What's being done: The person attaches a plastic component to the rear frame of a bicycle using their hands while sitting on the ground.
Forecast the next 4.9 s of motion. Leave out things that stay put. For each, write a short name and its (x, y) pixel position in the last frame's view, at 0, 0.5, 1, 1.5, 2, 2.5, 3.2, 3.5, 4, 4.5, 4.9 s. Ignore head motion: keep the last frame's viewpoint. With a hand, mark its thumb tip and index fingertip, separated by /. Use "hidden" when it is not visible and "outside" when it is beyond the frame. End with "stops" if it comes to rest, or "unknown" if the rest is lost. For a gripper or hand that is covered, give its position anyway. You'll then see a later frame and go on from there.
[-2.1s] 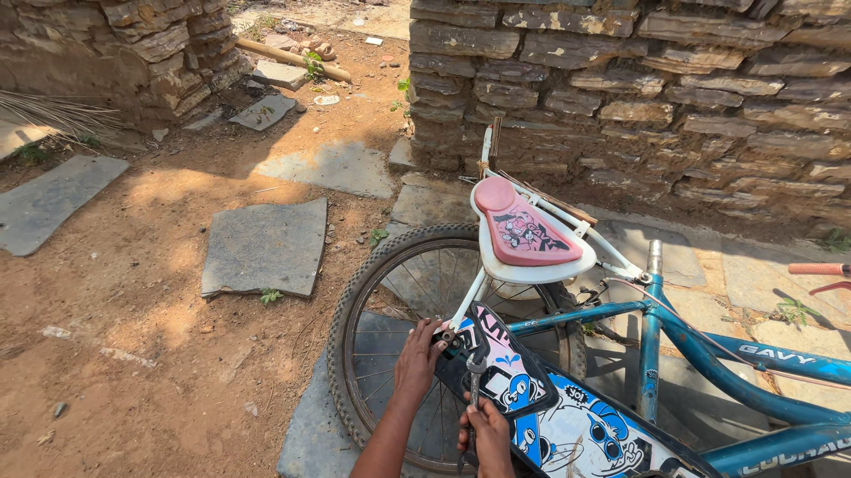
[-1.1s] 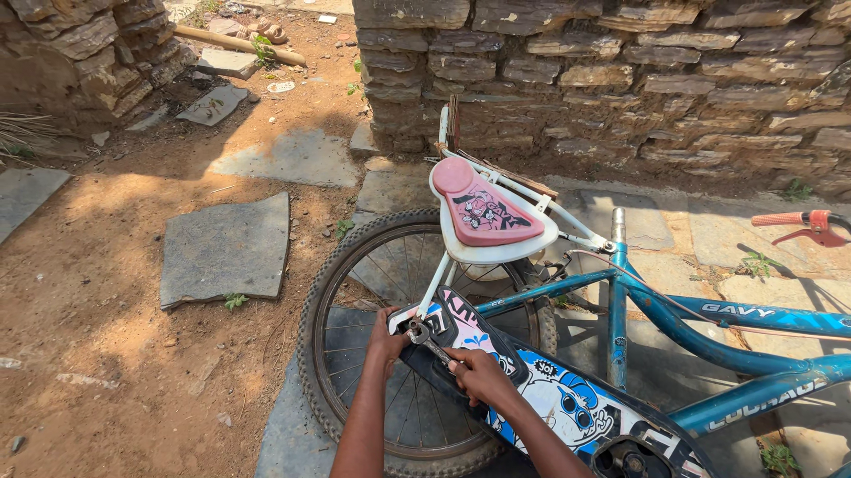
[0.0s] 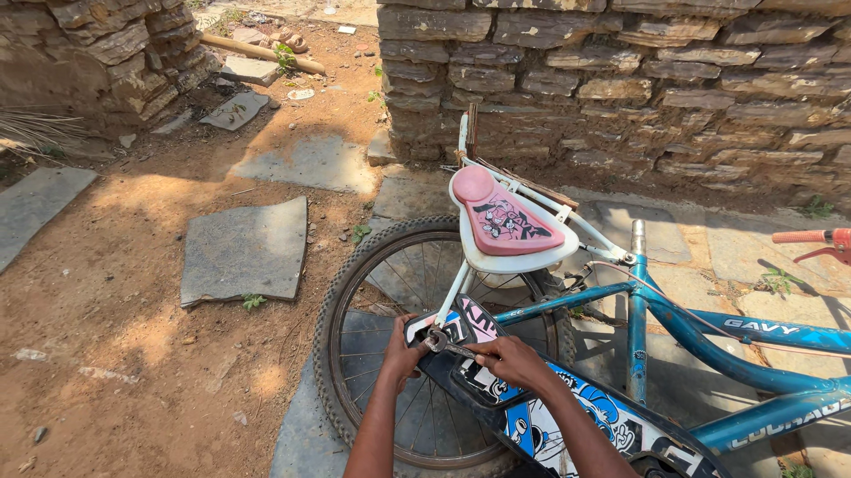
metal open-end wrench: (475, 356) (474, 352) (450, 379) (489, 355) (489, 355) (487, 355) (467, 363) (467, 358) (467, 355) (467, 315) (423, 291)
left hand: (433, 343)/(415, 318) (432, 343)/(415, 318) (433, 342)/(415, 317) (432, 351)/(415, 321) (429, 340)/(432, 329) (427, 342)/(432, 326) (423, 362)/(410, 315) stops
right hand: (478, 361)/(465, 347) (477, 358)/(465, 346) (454, 388)/(448, 371) (484, 355)/(484, 337) (483, 351)/(482, 332) (481, 352)/(480, 334) (470, 366)/(460, 351) (469, 360)/(458, 346) (465, 362)/(458, 343) (466, 324)/(454, 313) (427, 296)/(432, 297)

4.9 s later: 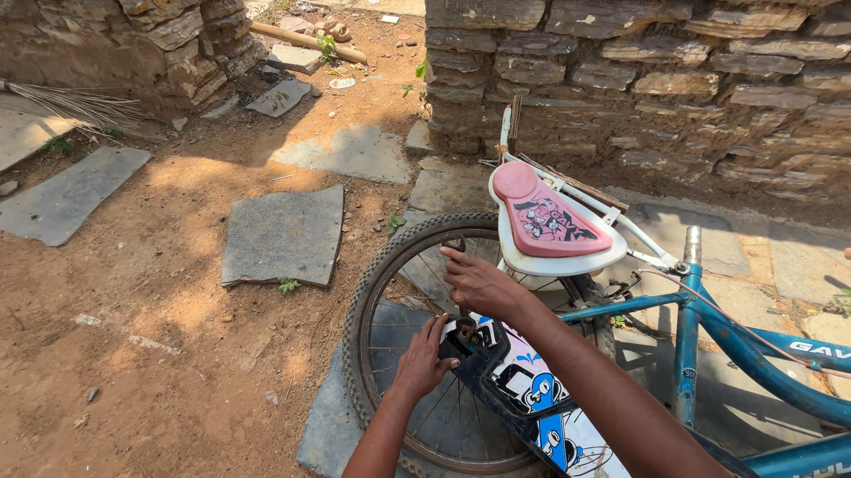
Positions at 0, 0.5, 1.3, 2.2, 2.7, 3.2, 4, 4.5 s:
metal open-end wrench: (460, 289) (535, 346) (533, 355) (503, 367) (506, 289) (507, 296) (525, 299) (535, 341)
left hand: (456, 367)/(444, 314) (465, 339)/(474, 322) (458, 336)/(464, 323) (462, 357)/(452, 305) (462, 359)/(452, 307) (461, 360)/(452, 306) (456, 346)/(469, 310) (467, 335)/(470, 321)
right hand: (464, 294)/(469, 296) (520, 341)/(519, 352) (521, 348)/(518, 346) (502, 361)/(501, 351) (505, 298)/(499, 296) (503, 310)/(495, 305) (522, 306)/(523, 297) (527, 336)/(531, 323)

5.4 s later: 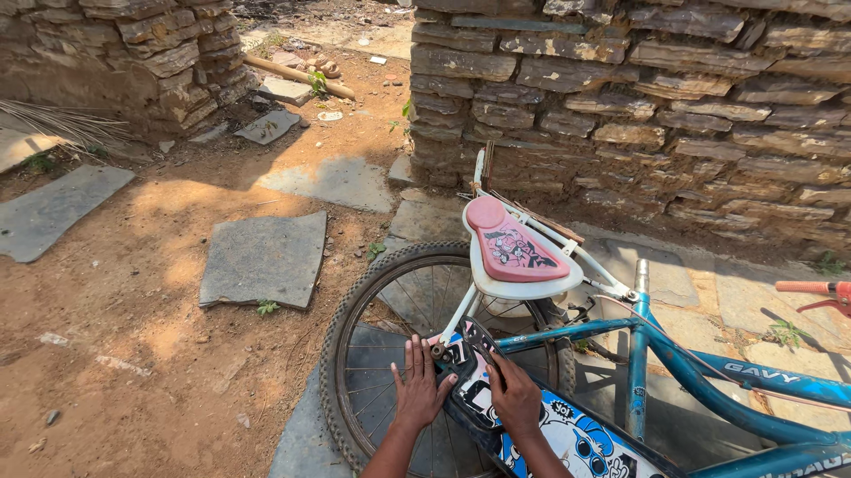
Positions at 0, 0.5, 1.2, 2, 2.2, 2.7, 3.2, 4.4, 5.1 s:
metal open-end wrench: (496, 370) (465, 388) (461, 390) (450, 314) (439, 310) (433, 318) (448, 315) (486, 372) (479, 360)
left hand: (454, 374)/(422, 339) (455, 378)/(420, 341) (454, 380)/(422, 343) (451, 378)/(421, 346) (452, 377)/(420, 345) (449, 375)/(427, 343) (448, 374)/(436, 338) (435, 355)/(446, 343) (445, 335)/(448, 341)
right hand: (489, 365)/(492, 351) (462, 391)/(465, 376) (459, 392)/(460, 374) (455, 318)/(445, 318) (442, 315)/(434, 320) (432, 328)/(429, 320) (440, 314)/(437, 286) (479, 359)/(483, 341) (452, 361)/(462, 341)

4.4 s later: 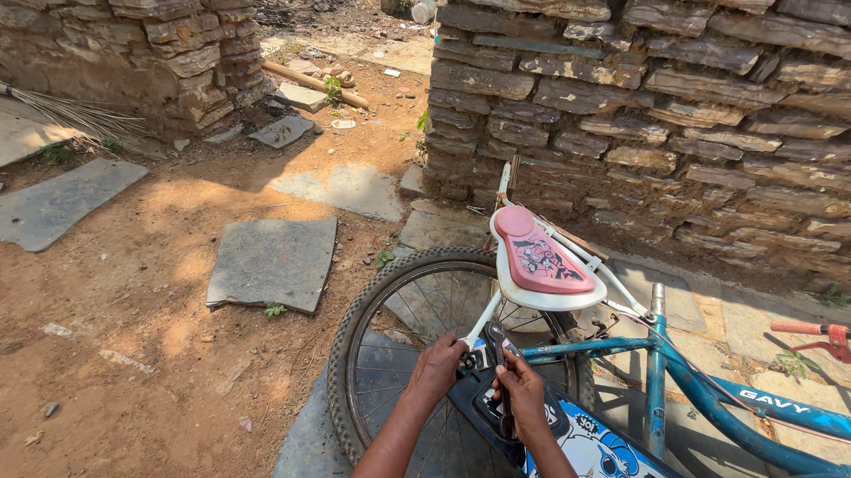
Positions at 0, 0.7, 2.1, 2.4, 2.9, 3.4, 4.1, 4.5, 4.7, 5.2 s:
metal open-end wrench: (504, 382) (500, 369) (478, 360) (474, 363) (509, 398) (488, 401) (466, 401) (450, 432) (479, 404) (486, 423)
metal axle nut: (468, 360) (469, 350) (450, 356) (450, 357) (463, 351) stops
left hand: (453, 361)/(465, 350) (464, 342)/(467, 348) (452, 355)/(456, 348) (451, 355)/(455, 350) (469, 363)/(459, 348) (439, 354)/(446, 332) (441, 337)/(446, 334) (449, 346)/(451, 342) (458, 353)/(454, 364) (448, 363)/(442, 359)
right hand: (498, 368)/(502, 350) (472, 368)/(482, 348) (463, 359)/(464, 348) (459, 359)/(469, 354) (503, 372)/(498, 359) (483, 397)/(482, 375) (462, 394)/(468, 373) (447, 404)/(444, 395) (479, 404)/(461, 377) (496, 390)/(481, 412)

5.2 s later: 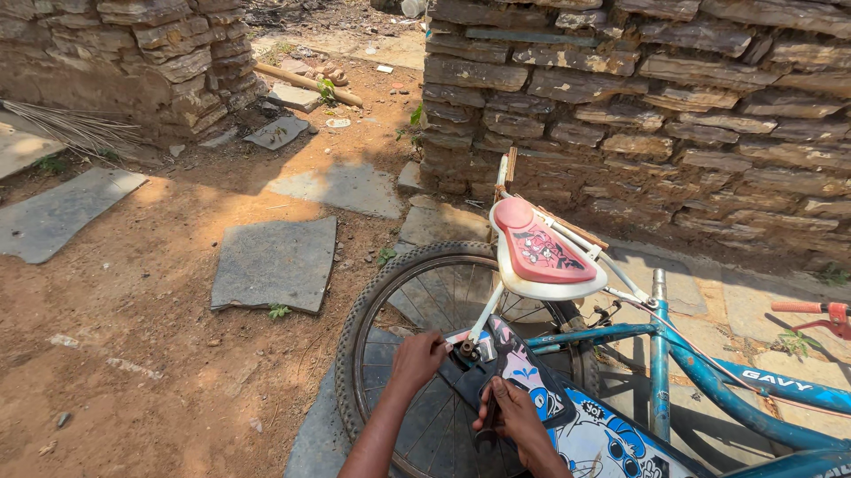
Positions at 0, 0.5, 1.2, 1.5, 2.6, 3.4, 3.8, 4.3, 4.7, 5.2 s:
metal open-end wrench: (491, 410) (485, 387) (480, 386) (491, 385) (506, 364) (494, 373) (456, 387) (465, 400) (483, 395) (436, 390)
left hand: (452, 353)/(445, 350) (475, 397)/(440, 330) (480, 415)/(438, 334) (480, 417)/(437, 336) (478, 416)/(435, 335) (480, 415)/(437, 335) (452, 383)/(437, 332) (460, 401)/(435, 338) (476, 410)/(436, 337) (448, 391)/(437, 337)
right hand: (499, 378)/(485, 400) (485, 382)/(485, 409) (480, 382)/(484, 403) (492, 381)/(496, 400) (504, 360)/(513, 374) (493, 369)/(501, 384) (455, 379)/(445, 399) (465, 401)/(456, 404) (485, 397)/(477, 402) (434, 385)/(429, 386)

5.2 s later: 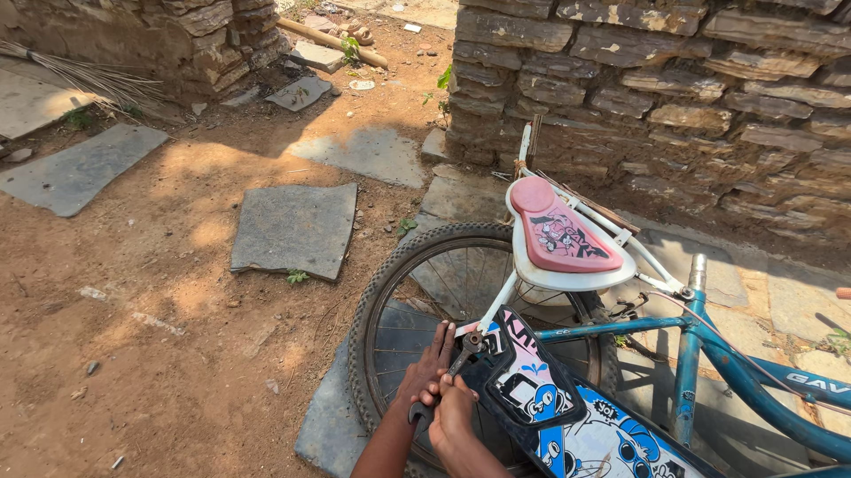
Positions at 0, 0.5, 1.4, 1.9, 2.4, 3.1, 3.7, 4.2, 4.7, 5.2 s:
metal open-end wrench: (445, 378) (451, 283) (543, 338) (513, 320) (515, 329) (459, 378) (514, 365) (510, 364) (461, 382) (520, 393)
left hand: (458, 381)/(449, 324) (470, 377)/(441, 323) (483, 390)/(446, 326) (483, 389)/(445, 326) (484, 388)/(446, 325) (456, 373)/(448, 325) (483, 390)/(446, 326) (484, 388)/(447, 325) (460, 380)/(461, 329) (480, 393)/(468, 333)
right hand: (444, 374)/(438, 374) (463, 283)/(459, 275) (546, 343)/(537, 330) (514, 326)/(506, 319) (515, 334)/(509, 324) (454, 381)/(448, 375) (519, 370)/(516, 362) (507, 365)/(503, 359) (464, 379)/(454, 375) (524, 392)/(514, 390)

